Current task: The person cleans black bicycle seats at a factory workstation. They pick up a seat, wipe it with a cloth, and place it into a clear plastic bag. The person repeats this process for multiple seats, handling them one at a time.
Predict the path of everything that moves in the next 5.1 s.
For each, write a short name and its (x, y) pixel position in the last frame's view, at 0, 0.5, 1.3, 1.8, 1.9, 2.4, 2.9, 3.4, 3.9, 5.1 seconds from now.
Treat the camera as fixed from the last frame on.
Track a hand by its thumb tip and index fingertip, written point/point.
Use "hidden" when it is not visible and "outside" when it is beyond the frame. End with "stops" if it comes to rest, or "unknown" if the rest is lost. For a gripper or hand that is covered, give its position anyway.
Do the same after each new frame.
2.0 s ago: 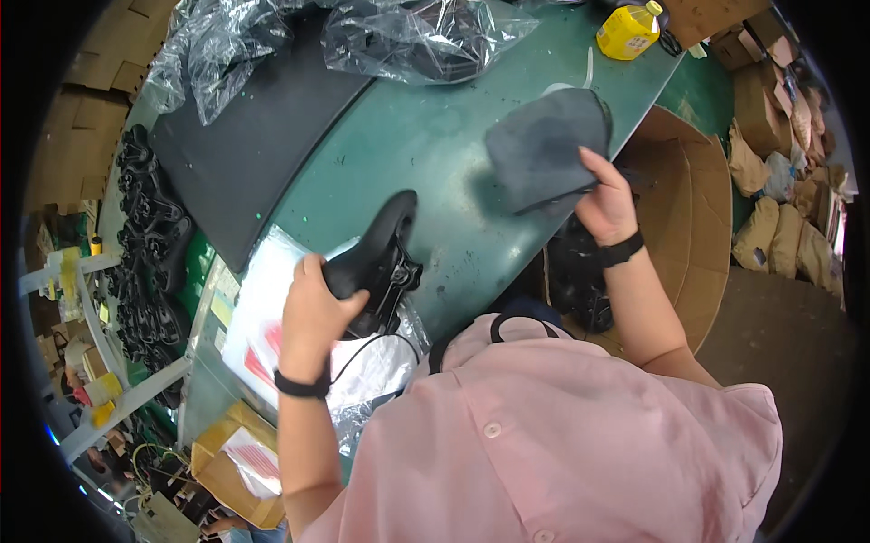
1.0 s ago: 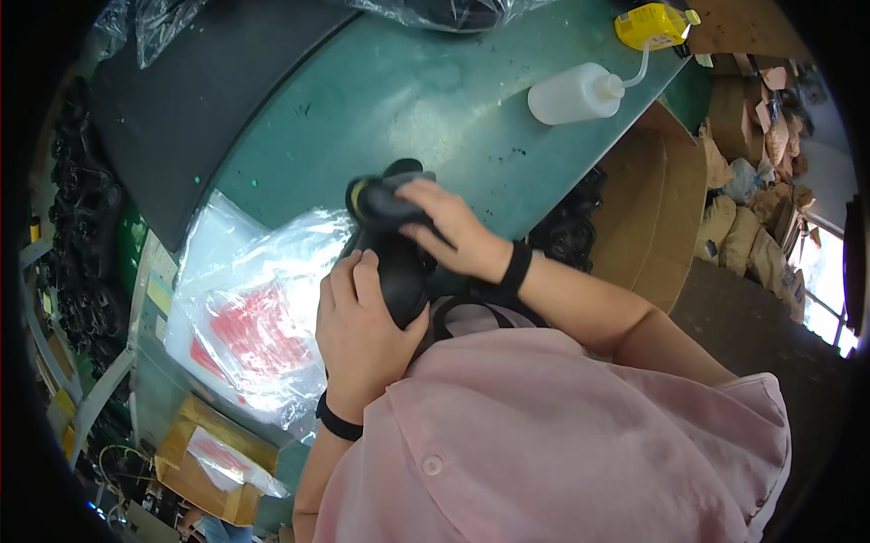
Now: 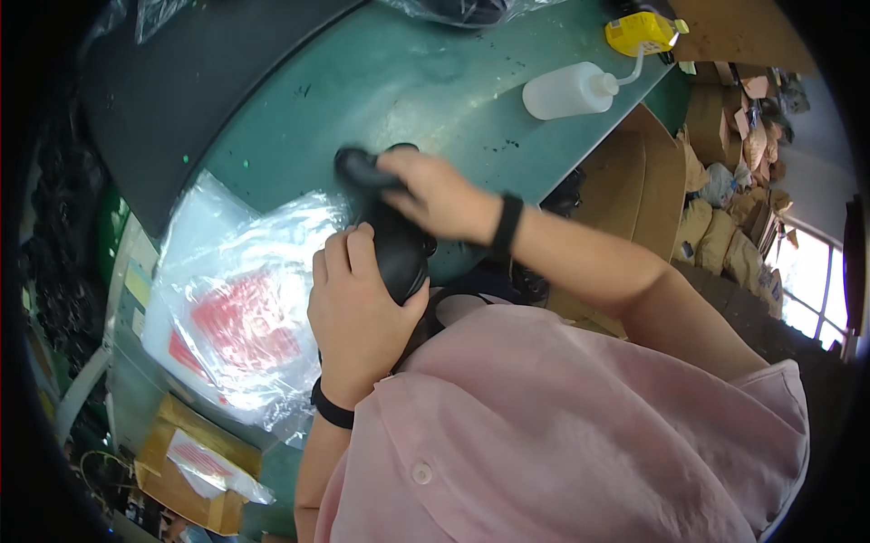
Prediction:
black bicycle seat: (394, 242) (404, 238) (409, 256) (394, 250) (391, 248) (405, 250) (416, 257) (417, 259) (411, 256) (407, 256)
gray and yellow cloth: (371, 174) (380, 126) (387, 170) (384, 143) (385, 133) (397, 148) (400, 175) (410, 186) (412, 175) (389, 195)
left hand: (413, 279)/(369, 228) (417, 294)/(388, 232) (433, 310)/(412, 249) (411, 304)/(377, 239) (407, 304)/(369, 240) (429, 307)/(397, 245) (432, 309)/(403, 246) (433, 306)/(403, 245) (458, 310)/(441, 250) (476, 309)/(464, 255)
right hand: (393, 179)/(381, 155) (390, 143)/(388, 123) (403, 187)/(393, 164) (397, 163)/(388, 140) (395, 147)/(387, 125) (410, 169)/(403, 149) (414, 187)/(406, 169) (422, 203)/(410, 184) (423, 193)/(411, 170) (409, 196)/(390, 182)

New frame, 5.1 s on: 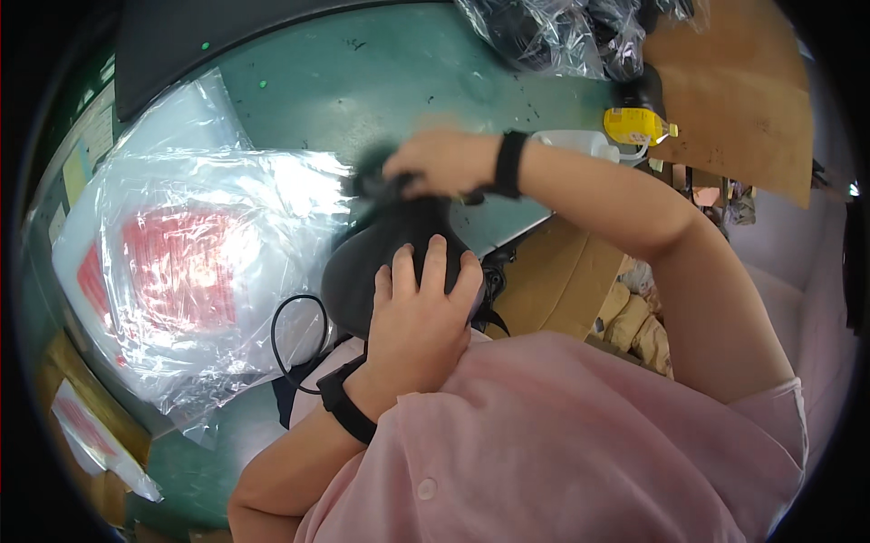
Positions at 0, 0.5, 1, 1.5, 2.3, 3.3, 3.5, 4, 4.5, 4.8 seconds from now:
black bicycle seat: (401, 244) (402, 246) (411, 245) (412, 244) (412, 244) (424, 235) (418, 238) (419, 251) stops
gray and yellow cloth: (386, 182) (391, 185) (412, 154) (403, 156) (427, 150) (444, 147) (430, 191) (486, 170) (425, 145) (492, 110)
left hand: (456, 317)/(468, 257) (459, 318)/(471, 262) (455, 323)/(471, 262) (455, 321)/(471, 262) (459, 321)/(473, 262) (440, 320)/(454, 253) (439, 321)/(453, 254) (455, 350)/(494, 290) (451, 348)/(490, 287) (427, 328)/(447, 269)
right hand: (408, 189)/(391, 170) (413, 197)/(396, 178) (425, 175)/(414, 154) (416, 172)/(403, 156) (430, 152)/(425, 137) (447, 171)/(450, 150) (439, 212)/(439, 184) (478, 182)/(478, 165) (439, 158)/(424, 138) (495, 95)/(499, 84)

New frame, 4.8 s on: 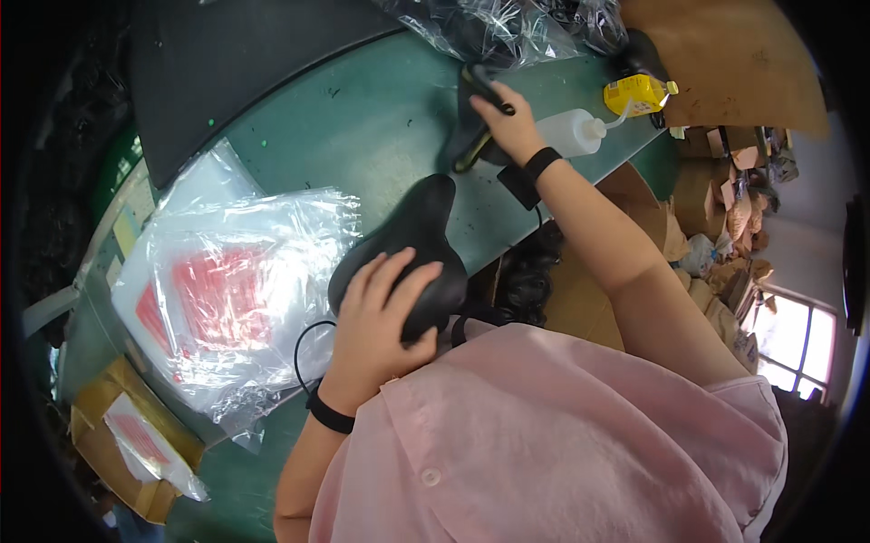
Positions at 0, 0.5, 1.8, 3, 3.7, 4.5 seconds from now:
black bicycle seat: (405, 255) (347, 237) (333, 275) (386, 255) (392, 250) (400, 255)
gray and yellow cloth: (478, 119) (477, 86) (472, 95) (410, 154) (406, 153) (420, 166)
left hand: (425, 329)/(429, 270) (290, 259)/(274, 224) (307, 354)/(265, 280) (408, 315)/(351, 262) (418, 307)/(364, 257) (426, 302)/(377, 256)
right hand: (470, 105)/(475, 94) (477, 83)/(512, 40) (346, 189)/(361, 164) (413, 192)/(411, 167) (410, 183)/(409, 169) (422, 185)/(426, 166)

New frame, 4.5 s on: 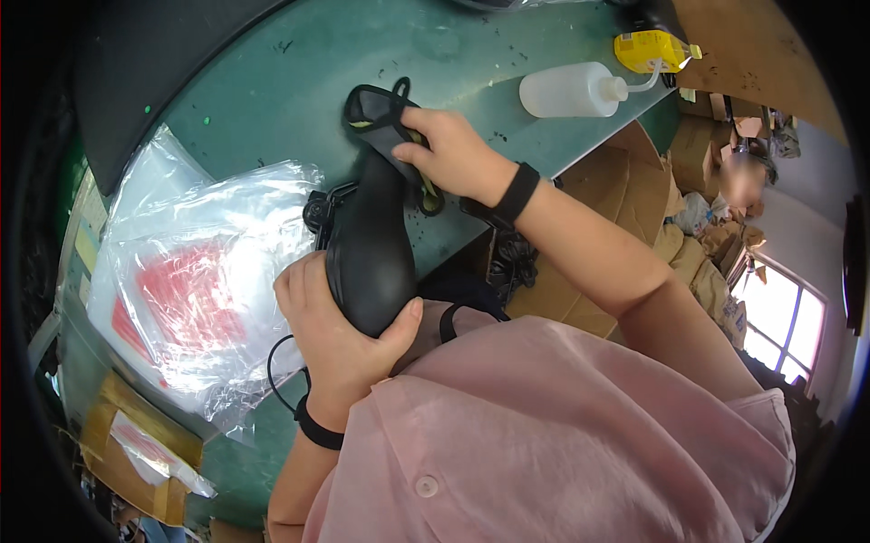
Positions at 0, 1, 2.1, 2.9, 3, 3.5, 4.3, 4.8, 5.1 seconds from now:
black bicycle seat: (370, 247) (371, 250) (352, 238) (324, 231) (322, 238) (357, 269) (335, 196) (211, 329) (197, 303)
gray and yellow cloth: (389, 133) (384, 140) (383, 110) (330, 85) (301, 155) (374, 63) (367, 75) stops
clear plastic bag with red print: (201, 292) (201, 292) (201, 292) (201, 292) (201, 292) (201, 292) (209, 295) (192, 311) (171, 385)
left hand: (406, 300)/(341, 252) (409, 302)/(339, 253) (385, 304)/(318, 249) (257, 262)/(260, 217) (256, 260)/(260, 216) (376, 365)/(347, 327) (176, 313)/(183, 309) (138, 351)/(137, 330) (234, 407)/(230, 389)
right hand: (395, 149)/(400, 124) (390, 161)/(389, 135) (385, 129)/(380, 106) (336, 125)/(340, 99) (308, 181)/(301, 156) (412, 74)/(400, 59) (382, 252)/(377, 234) (295, 308)/(254, 287) (277, 301)/(251, 274)

